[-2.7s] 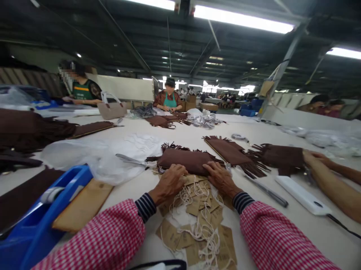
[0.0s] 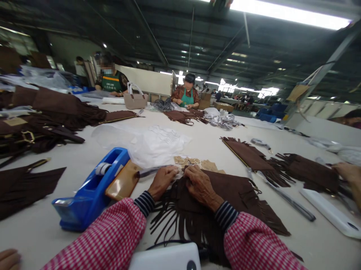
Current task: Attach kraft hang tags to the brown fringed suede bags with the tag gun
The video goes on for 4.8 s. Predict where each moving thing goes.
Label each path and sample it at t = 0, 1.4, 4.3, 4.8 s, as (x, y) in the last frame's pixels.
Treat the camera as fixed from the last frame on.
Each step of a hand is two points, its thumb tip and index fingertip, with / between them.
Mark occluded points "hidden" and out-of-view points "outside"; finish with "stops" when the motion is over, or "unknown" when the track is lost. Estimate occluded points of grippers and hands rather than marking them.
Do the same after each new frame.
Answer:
brown fringed suede bag: (220, 200) (190, 175) (192, 182) (201, 198)
left hand: (180, 171)/(181, 178) (161, 162)/(164, 174) (184, 167)/(183, 161) (186, 167)/(185, 169)
right hand: (189, 179)/(185, 181) (187, 153)/(189, 156) unknown

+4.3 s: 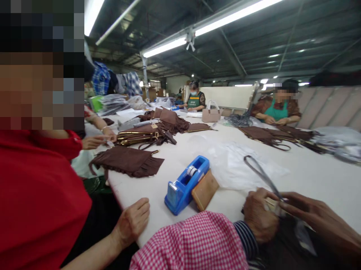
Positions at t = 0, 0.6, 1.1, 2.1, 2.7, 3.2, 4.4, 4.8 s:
brown fringed suede bag: (299, 246) outside outside outside outside outside outside outside
kraft hang tag with string: hidden hidden hidden hidden (331, 241) (332, 242) (302, 246) (301, 245)
left hand: (281, 212)/(282, 202) (285, 214)/(282, 215) (281, 209)/(272, 219) (291, 224)/(288, 222) (297, 227)/(294, 216) (297, 227)/(296, 217) (302, 231)/(296, 219) (306, 234)/(297, 219)

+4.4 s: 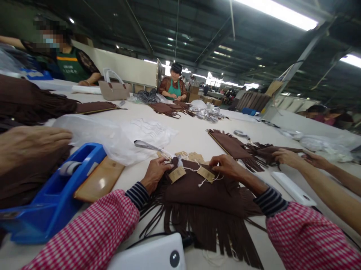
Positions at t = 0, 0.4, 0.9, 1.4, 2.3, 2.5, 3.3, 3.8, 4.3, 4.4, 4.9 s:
brown fringed suede bag: (200, 191) (198, 191) (191, 188) (192, 188) (193, 188) (192, 189) (190, 189) stops
kraft hang tag with string: (177, 174) (177, 174) (183, 131) (190, 131) (188, 158) (190, 158) hidden hidden hidden hidden hidden
left hand: (176, 166)/(175, 161) (177, 167)/(176, 160) (177, 167)/(175, 159) (177, 166)/(175, 158) (175, 163)/(174, 161) (173, 165)/(173, 161) (172, 160)/(171, 160) (171, 158)/(170, 159) (170, 158)/(170, 159) (171, 160)/(170, 159) (169, 164)/(171, 159)
right hand: (214, 168)/(211, 169) (184, 170)/(181, 172) (183, 137)/(184, 137) (187, 137)/(190, 138) (195, 155)/(194, 157) (198, 156)/(196, 149) (177, 157)/(177, 158) (176, 160)/(175, 161) (173, 160)/(172, 161) stops

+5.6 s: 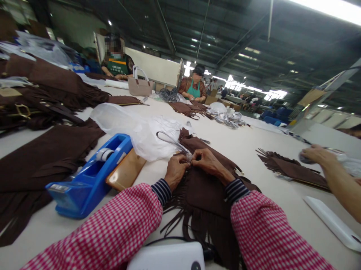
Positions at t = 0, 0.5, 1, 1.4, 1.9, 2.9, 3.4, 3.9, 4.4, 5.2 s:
left hand: (190, 165)/(192, 162) (195, 165)/(198, 162) (193, 164)/(195, 165) (191, 163)/(190, 165) (191, 167)/(186, 157) (191, 167)/(185, 156) (191, 166)/(184, 156) (191, 166)/(186, 157) (191, 165)/(186, 157) (187, 153)/(179, 145)
right hand: (193, 162)/(193, 163) (196, 161)/(197, 161) (197, 161)/(197, 161) (197, 161)/(198, 164) (201, 161)/(197, 160) (198, 161)/(196, 158) (199, 162)/(197, 160) (198, 162)/(196, 160) (196, 162)/(196, 161) (192, 160)/(190, 161)

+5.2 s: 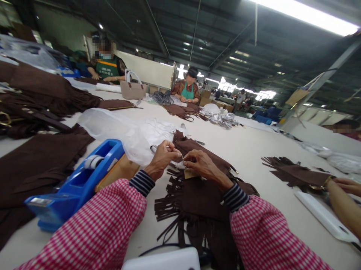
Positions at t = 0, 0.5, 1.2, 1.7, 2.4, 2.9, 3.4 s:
brown fringed suede bag: (203, 199) (203, 199) (203, 199) (203, 199) (203, 199) (207, 199) (221, 203)
kraft hang tag with string: (191, 173) (183, 175) (182, 176) (182, 165) (180, 160) (165, 147) hidden
left hand: (181, 156)/(173, 148) (187, 162)/(187, 163) (179, 152)/(181, 154) (176, 155)/(179, 151) (184, 160)/(187, 152) (163, 144)/(163, 137) (183, 174)/(174, 181)
right hand: (186, 163)/(184, 163) (186, 156)/(185, 159) (194, 171)/(188, 168) (188, 166)/(185, 168) (186, 164)/(186, 168) (197, 170)/(195, 161) (235, 175)/(234, 171)

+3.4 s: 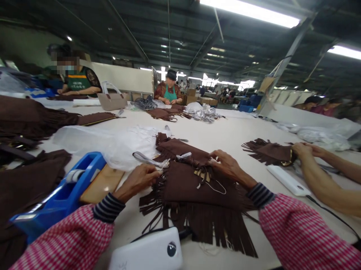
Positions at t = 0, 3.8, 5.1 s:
brown fringed suede bag: (195, 187) (45, 172) (45, 172)
brown fringed suede bag: (185, 151) (189, 156) (209, 159)
left hand: (163, 171)/(155, 179) (170, 161)/(176, 152) (171, 143)/(161, 127)
right hand: (211, 162)/(210, 160) (195, 148)/(202, 152) unknown

